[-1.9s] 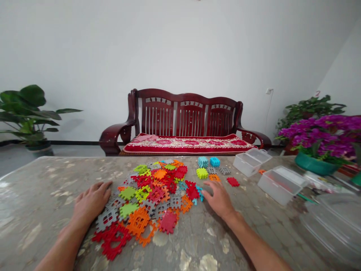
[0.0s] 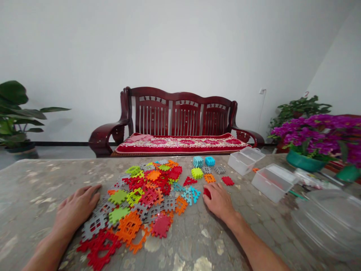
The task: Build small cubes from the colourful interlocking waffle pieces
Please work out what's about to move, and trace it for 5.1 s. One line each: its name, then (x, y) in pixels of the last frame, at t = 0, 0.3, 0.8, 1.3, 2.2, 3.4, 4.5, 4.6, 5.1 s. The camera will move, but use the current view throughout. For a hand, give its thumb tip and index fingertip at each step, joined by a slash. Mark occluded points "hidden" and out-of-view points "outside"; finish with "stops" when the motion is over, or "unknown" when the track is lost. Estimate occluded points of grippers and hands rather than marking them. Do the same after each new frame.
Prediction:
red square waffle piece: (207, 193) (213, 193) (224, 188) (226, 189) (226, 191) (226, 179) stops
right hand: (207, 195)/(204, 188) (212, 195)/(214, 189) (227, 184)/(224, 178) (230, 182)/(229, 176) (229, 195)/(228, 186) (227, 181)/(227, 177) (193, 192)/(186, 187) (194, 193)/(187, 188) (200, 198)/(192, 184)

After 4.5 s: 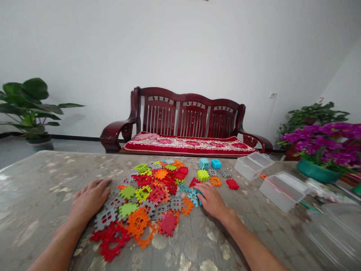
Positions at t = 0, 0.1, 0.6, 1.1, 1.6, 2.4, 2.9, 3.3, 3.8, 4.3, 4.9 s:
blue triangular waffle piece: (199, 196) (199, 197) (204, 197) (197, 189) (195, 193) stops
orange window waffle piece: (187, 205) (187, 205) (187, 205) (187, 205) (187, 205) (189, 202) (208, 186) (214, 194) (217, 196) (218, 195) (217, 177)
right hand: (199, 194)/(192, 189) (200, 194)/(193, 190) (206, 201)/(199, 186) (200, 193)/(196, 179) (200, 196)/(192, 188) (184, 211)/(185, 199) (212, 188)/(208, 186) (221, 195)/(218, 191) (227, 201)/(217, 190) (220, 199)/(219, 191) (217, 181)/(218, 176)

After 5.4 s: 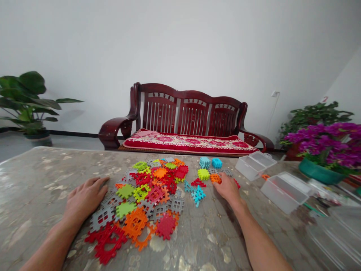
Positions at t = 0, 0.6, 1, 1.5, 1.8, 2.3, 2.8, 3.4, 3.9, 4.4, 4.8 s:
red square waffle piece: (180, 172) (180, 172) (180, 172) (180, 172) (180, 172) (181, 173) (182, 172) (197, 184) (196, 182) (236, 179) (234, 181)
right hand: (216, 181)/(219, 176) (221, 185)/(223, 183) (221, 186)/(223, 182) (222, 187)/(224, 183) (222, 185)/(224, 181) (184, 183)/(181, 171) (186, 176)/(182, 174) (196, 188)/(198, 180) (197, 185)/(199, 175) (236, 180)/(241, 175) (234, 183)/(240, 176)

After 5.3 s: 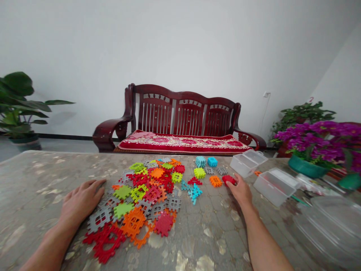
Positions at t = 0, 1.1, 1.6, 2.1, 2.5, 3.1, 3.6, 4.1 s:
red window waffle piece: (168, 186) (169, 185) (192, 185) (192, 190) (192, 188) (191, 185) (231, 178) (229, 178)
right hand: (228, 181)/(234, 174) (169, 191)/(170, 175) (194, 189)/(187, 178) (190, 195)/(195, 180) (190, 194)/(194, 182) (193, 190)/(192, 181) (234, 183)/(232, 173) (233, 184)/(230, 174)

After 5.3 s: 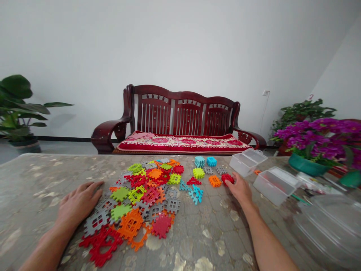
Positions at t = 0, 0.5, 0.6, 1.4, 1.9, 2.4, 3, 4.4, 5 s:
grey window waffle piece: (173, 205) (173, 205) (173, 205) (175, 201) (186, 207) (186, 207) (209, 169) stops
right hand: (227, 179)/(231, 173) (228, 181)/(232, 174) (228, 180)/(232, 173) (178, 206)/(173, 201) (191, 194)/(185, 190) (193, 214)/(184, 200) (213, 171)/(214, 165) (210, 172)/(212, 167) (210, 170)/(212, 167)

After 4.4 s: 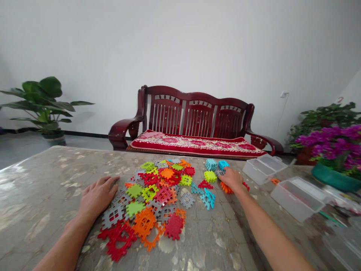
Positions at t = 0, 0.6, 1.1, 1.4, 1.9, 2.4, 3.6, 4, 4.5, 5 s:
grey square waffle piece: (187, 200) (187, 200) (187, 203) (184, 201) (191, 193) (190, 193) (220, 173) stops
right hand: (222, 176)/(224, 171) (222, 175)/(224, 171) (186, 209)/(182, 196) (187, 208)/(183, 198) (200, 190)/(194, 182) (194, 200)/(193, 186) (221, 177)/(225, 167) (221, 177)/(226, 168) (221, 178)/(225, 169) (197, 185)/(194, 176)

